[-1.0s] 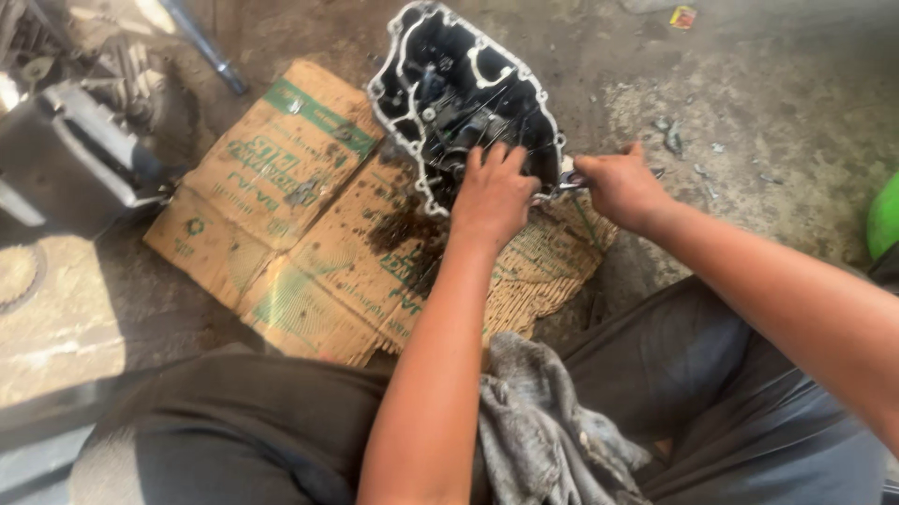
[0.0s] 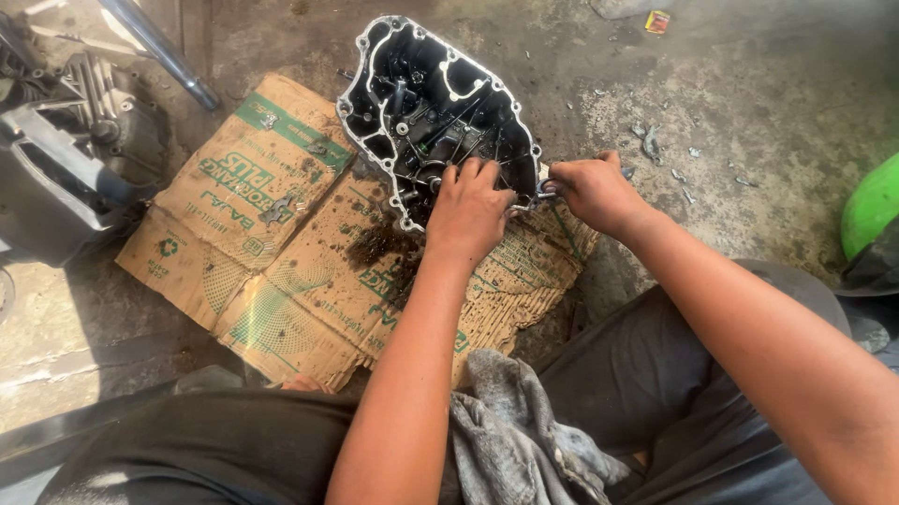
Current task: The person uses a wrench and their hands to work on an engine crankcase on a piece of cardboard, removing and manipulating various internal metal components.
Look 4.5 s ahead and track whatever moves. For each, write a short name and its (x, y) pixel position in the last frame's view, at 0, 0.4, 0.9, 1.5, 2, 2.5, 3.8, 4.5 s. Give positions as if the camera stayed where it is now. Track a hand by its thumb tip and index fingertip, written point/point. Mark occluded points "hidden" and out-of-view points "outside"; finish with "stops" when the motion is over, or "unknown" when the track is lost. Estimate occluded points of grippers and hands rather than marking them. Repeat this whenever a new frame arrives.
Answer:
small dark metal tool: (551, 187) (559, 223) (555, 191) (549, 193) (574, 159) (568, 145) (561, 161) (556, 188)
left hand: (506, 213)/(508, 203) (507, 214)/(511, 202) (509, 212)/(514, 202) (509, 218)/(512, 205) (517, 210)/(527, 189) (526, 204)/(542, 186) (527, 214)/(523, 199) (532, 222)/(521, 204)
right hand: (564, 189)/(556, 186) (568, 223)/(559, 220) (555, 190)/(550, 180) (566, 211)/(547, 206) (575, 158)/(579, 156) (563, 146)/(571, 149) (562, 172)/(550, 172) (558, 193)/(557, 191)

